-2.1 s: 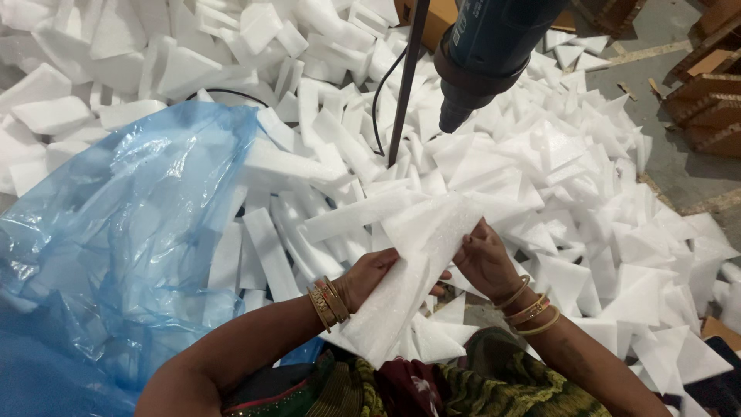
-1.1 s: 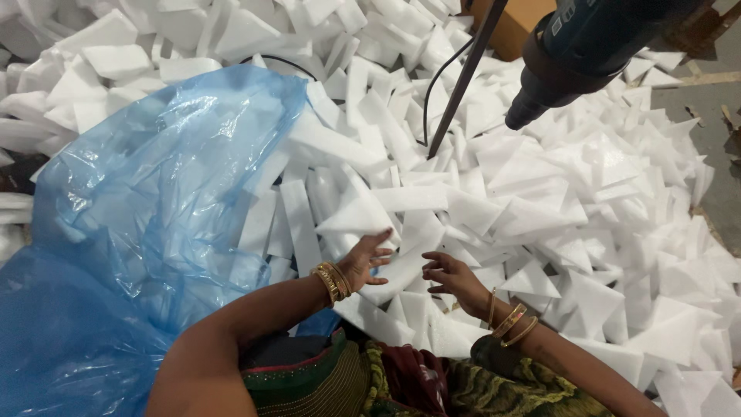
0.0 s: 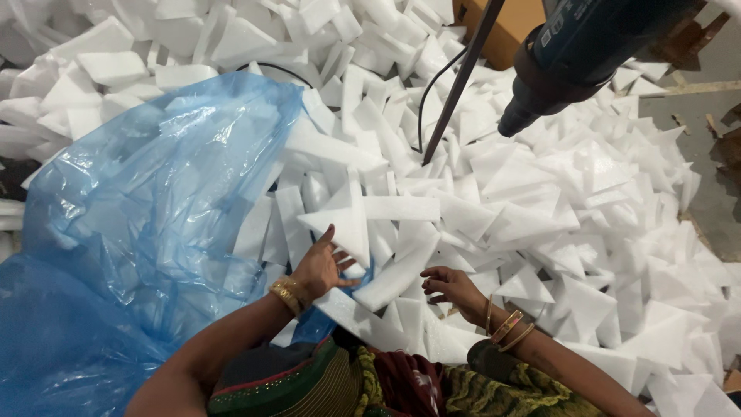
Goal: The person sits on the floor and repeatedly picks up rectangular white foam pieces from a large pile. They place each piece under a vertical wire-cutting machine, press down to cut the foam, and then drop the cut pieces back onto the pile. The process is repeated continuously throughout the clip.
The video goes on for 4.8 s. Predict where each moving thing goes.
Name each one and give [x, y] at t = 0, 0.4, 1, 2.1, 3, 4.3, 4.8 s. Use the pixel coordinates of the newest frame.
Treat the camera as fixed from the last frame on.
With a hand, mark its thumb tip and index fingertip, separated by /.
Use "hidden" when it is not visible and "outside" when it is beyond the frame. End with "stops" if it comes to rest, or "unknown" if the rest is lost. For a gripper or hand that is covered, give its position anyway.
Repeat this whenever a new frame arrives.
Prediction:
white foam strip with two triangular flaps: [345, 225] [413, 233] [462, 238] [439, 270] [453, 251] [458, 256] [467, 295]
left hand: [332, 229]/[343, 241] [390, 268]/[380, 235] [419, 273]/[415, 212] [430, 278]/[447, 230] [449, 246]/[464, 205] [459, 241]/[464, 200] [472, 279]/[484, 228]
right hand: [427, 283]/[422, 277] [471, 232]/[471, 215] [520, 224]/[524, 199] [469, 233]/[454, 212] [494, 206]/[468, 195] [487, 198]/[466, 179] [501, 229]/[474, 208]

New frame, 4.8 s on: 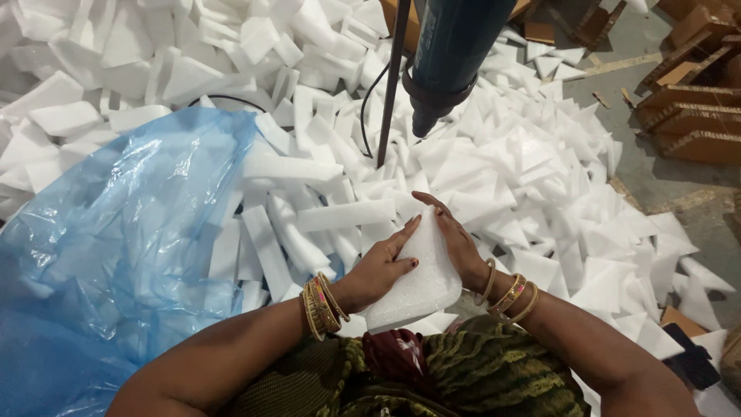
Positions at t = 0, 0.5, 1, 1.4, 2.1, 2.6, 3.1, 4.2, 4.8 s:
white foam strip with two triangular flaps: [417, 276] [403, 268] [394, 235] [410, 252] [409, 235] [394, 147] [406, 245] [406, 275] [408, 218]
left hand: [418, 260]/[423, 213] [402, 260]/[422, 220] [379, 226]/[371, 195] [400, 246]/[403, 207] [401, 222]/[407, 193] [390, 122]/[402, 99] [407, 233]/[407, 197] [408, 259]/[418, 215] [394, 218]/[386, 175]
right hand: [437, 211]/[414, 197] [419, 248]/[424, 193] [391, 299]/[380, 277] [440, 220]/[427, 201] [447, 192]/[420, 190] [453, 99]/[424, 93] [445, 222]/[429, 178] [432, 256]/[429, 210] [427, 212]/[425, 186]

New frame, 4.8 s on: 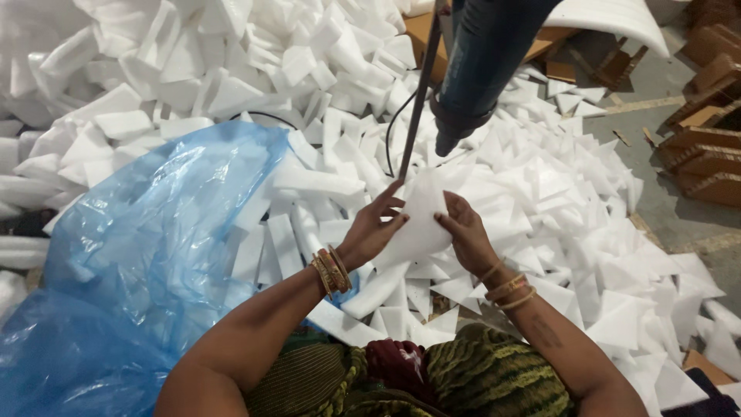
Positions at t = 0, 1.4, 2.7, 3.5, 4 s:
white foam strip with two triangular flaps: [419, 220] [447, 229] hidden hidden hidden
long rectangular white foam strip: [342, 231] [342, 231] [342, 231] [342, 231] [383, 222]
left hand: [406, 218]/[402, 180] [396, 231]/[402, 226] [352, 198]/[353, 192] [344, 237]/[342, 209] [377, 263]/[380, 227]
right hand: [437, 216]/[437, 194] [469, 247]/[467, 230] [439, 295]/[429, 278] [471, 320]/[478, 292] [485, 304]/[480, 275]

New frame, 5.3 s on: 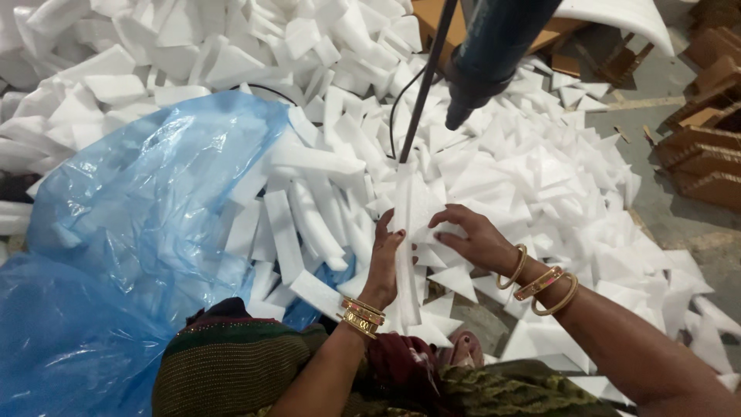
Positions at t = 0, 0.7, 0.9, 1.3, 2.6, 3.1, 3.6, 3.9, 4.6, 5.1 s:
long rectangular white foam strip: [404, 246] [445, 210] [448, 213] [473, 199] [575, 165] [501, 200] [403, 208] [392, 197] [402, 212] [421, 227]
white foam triangle: [433, 241] [433, 226] [434, 226] [439, 216] [467, 194] [448, 210] [408, 250] [405, 255] [405, 270] [410, 270]
white foam triangle: hidden hidden hidden hidden hidden hidden hidden hidden [455, 250] [434, 225]
left hand: [402, 235]/[395, 210] [412, 248]/[404, 208] [412, 250]/[404, 209] [416, 232]/[413, 199] [442, 207]/[436, 178] [411, 216]/[411, 198] [367, 211]/[365, 203] [367, 212]/[364, 199] [377, 218]/[378, 205] [389, 220]/[383, 201]
right hand: [441, 236]/[434, 216] [440, 237]/[440, 204] [441, 236]/[441, 203] [449, 221]/[445, 194] [474, 198]/[468, 167] [456, 214]/[454, 184] [440, 257]/[441, 246] [455, 294]/[445, 264] [468, 250]/[460, 242] [456, 221]/[452, 204]

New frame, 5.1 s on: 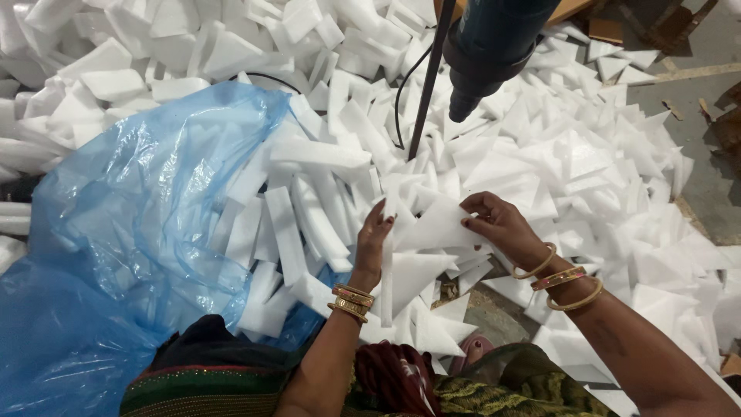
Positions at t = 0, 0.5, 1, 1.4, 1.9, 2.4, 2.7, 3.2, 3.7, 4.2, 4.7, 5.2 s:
long rectangular white foam strip: [389, 253] [411, 263] [402, 260] [406, 258] [415, 250] [434, 163] [439, 199] [451, 247] [452, 248] [443, 249] [475, 207] [463, 237]
white foam triangle: [416, 275] [436, 283] [432, 282] [435, 285] [441, 273] [461, 188] [468, 225] [481, 271] [482, 273] [409, 250] [441, 218] [437, 238]
white foam triangle: [440, 227] [443, 220] [442, 230] [437, 230] [444, 220] [461, 140] [467, 163] [480, 209] [483, 211] [436, 198] [466, 175] [467, 206]
left hand: [392, 221]/[388, 200] [412, 234]/[405, 207] [401, 225]/[398, 206] [405, 226]/[404, 206] [413, 211]/[414, 191] [428, 112]/[441, 107] [433, 141]/[444, 125] [441, 202]/[445, 174] [446, 207]/[447, 179] [448, 233]/[471, 228] [420, 218]/[408, 189] [440, 231]/[440, 189]
right hand: [465, 223]/[461, 203] [451, 230]/[453, 207] [463, 231]/[451, 224] [449, 233]/[443, 208] [456, 223]/[447, 193] [475, 135]/[467, 114] [485, 158]/[475, 132] [494, 206]/[482, 174] [493, 209]/[482, 179] [500, 192]/[483, 164] [517, 171]/[516, 160] [469, 189]/[456, 183]

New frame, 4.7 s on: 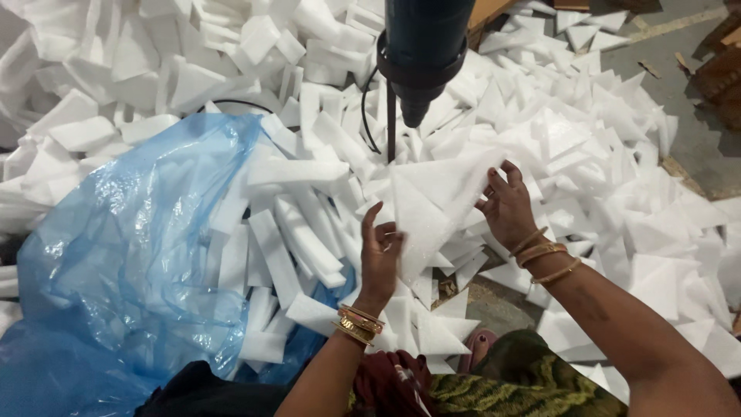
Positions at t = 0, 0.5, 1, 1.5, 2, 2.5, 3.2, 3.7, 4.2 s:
long rectangular white foam strip: [452, 214] [443, 247] [438, 251] [414, 194] [416, 202] [417, 266] [390, 242] [397, 270] [407, 285]
white foam triangle: [419, 229] [418, 250] [415, 246] [389, 186] [393, 191] [401, 253] [380, 238] [406, 231] [414, 246]
white foam triangle: [438, 183] [443, 214] [442, 213] [424, 156] [424, 167] [428, 227] [400, 246] [379, 260] [385, 273]
left hand: [396, 233]/[381, 206] [417, 245]/[411, 203] [414, 237]/[410, 199] [386, 164]/[390, 128] [391, 172]/[395, 138] [404, 240]/[410, 195] [358, 216]/[358, 197] [372, 250]/[357, 205] [388, 259]/[385, 214]
right hand: [489, 172]/[488, 160] [444, 196]/[431, 190] [442, 192]/[424, 188] [439, 125]/[414, 122] [426, 143]/[415, 126] [431, 208]/[418, 184] [394, 274]/[399, 230] [423, 221]/[413, 195] [421, 232]/[402, 214]

